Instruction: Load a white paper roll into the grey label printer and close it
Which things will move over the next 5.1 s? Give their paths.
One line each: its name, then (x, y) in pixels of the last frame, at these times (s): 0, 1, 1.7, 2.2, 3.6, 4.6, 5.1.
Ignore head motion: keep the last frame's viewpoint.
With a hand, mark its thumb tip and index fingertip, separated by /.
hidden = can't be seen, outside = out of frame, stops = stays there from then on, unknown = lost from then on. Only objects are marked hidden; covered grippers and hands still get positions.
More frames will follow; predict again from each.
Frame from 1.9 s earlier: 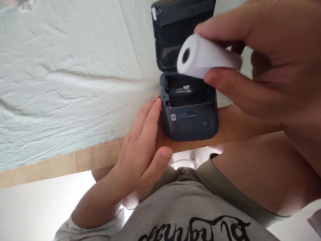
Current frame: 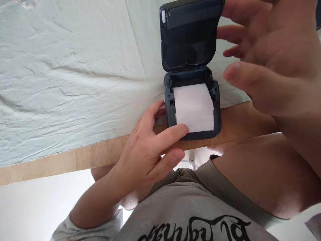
white paper roll with narrow core: (193, 102) (193, 115) (193, 115) (193, 115) (193, 115) (193, 115) (191, 98)
left hand: (184, 160)/(190, 132) (188, 131)/(184, 99) (183, 132)/(193, 100) (198, 142)/(175, 87) (194, 137)/(177, 101) (192, 141)/(169, 93) (192, 145)/(172, 91)

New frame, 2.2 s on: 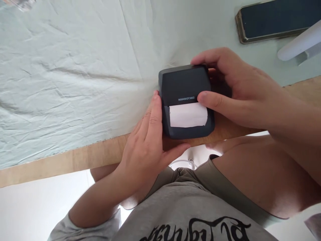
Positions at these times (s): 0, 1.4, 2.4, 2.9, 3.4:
white paper roll with narrow core: (188, 114) (188, 114) (188, 114) (186, 97) hidden
left hand: (194, 141)/(169, 87) (190, 136)/(172, 101) (187, 140)/(164, 93) (187, 144)/(167, 91) (187, 143)/(167, 88)
right hand: (194, 97)/(184, 71) (202, 82)/(193, 64) (203, 74)/(193, 78) (178, 97)/(173, 82) unknown

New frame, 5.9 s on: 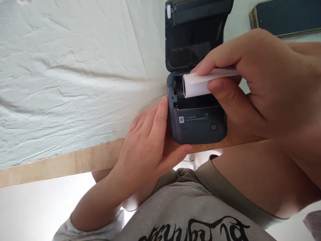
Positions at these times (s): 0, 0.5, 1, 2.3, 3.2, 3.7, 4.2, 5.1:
grey label printer: (197, 110) (198, 110) (198, 110) (198, 109) (197, 108) (197, 103) stops
white paper roll with wide core: (208, 83) (199, 77) (196, 82) (199, 90) (198, 109) (203, 121) (196, 121) (196, 121)
left hand: (195, 149)/(177, 92) (195, 150)/(174, 94) (196, 149)/(175, 95) (197, 149)/(176, 89) (179, 139)/(192, 135) (182, 143)/(190, 113) (193, 142)/(187, 103) (195, 146)/(174, 95)
right hand: (214, 74)/(193, 76) (202, 66)/(185, 74) (186, 76)/(188, 81) (206, 86)/(199, 96) (229, 60)/(217, 79) (196, 91)/(248, 107) (185, 95)/(227, 107) (185, 94)/(222, 108)

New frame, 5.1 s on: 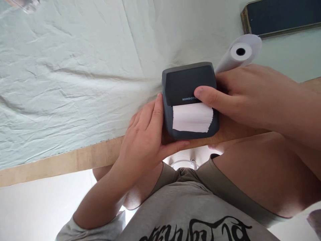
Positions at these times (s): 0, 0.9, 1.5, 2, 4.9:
left hand: (191, 142)/(170, 94) (184, 134)/(173, 99) (181, 135)/(168, 97) (189, 136)/(173, 95) (186, 138)/(166, 93)
right hand: (180, 93)/(217, 105) (180, 89)/(214, 103) (185, 104)/(215, 102) (191, 80)/(220, 102) unknown

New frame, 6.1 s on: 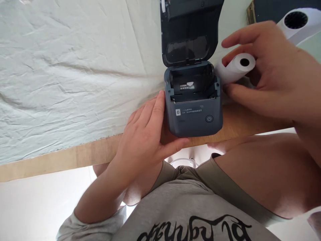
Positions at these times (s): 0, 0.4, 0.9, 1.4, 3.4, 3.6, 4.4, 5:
white paper roll with narrow core: (236, 68) (230, 61) (228, 62) (263, 29) (193, 100) (196, 114) stops
left hand: (192, 140)/(172, 91) (191, 140)/(169, 91) (192, 139)/(169, 91) (191, 140)/(171, 90) (180, 134)/(186, 126) (180, 135)/(186, 126) (186, 138)/(181, 92) (187, 139)/(169, 92)
right hand: (220, 85)/(214, 46) (220, 80)/(210, 54) (221, 78)/(214, 49) (245, 51)/outside unknown

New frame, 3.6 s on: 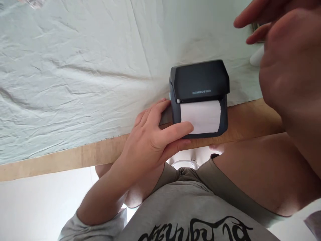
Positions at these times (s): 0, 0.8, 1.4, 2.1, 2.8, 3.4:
left hand: (184, 136)/(190, 127) (190, 139)/(187, 94) (191, 140)/(173, 94) (194, 139)/(173, 92) (186, 133)/(171, 91) (193, 137)/(171, 93)

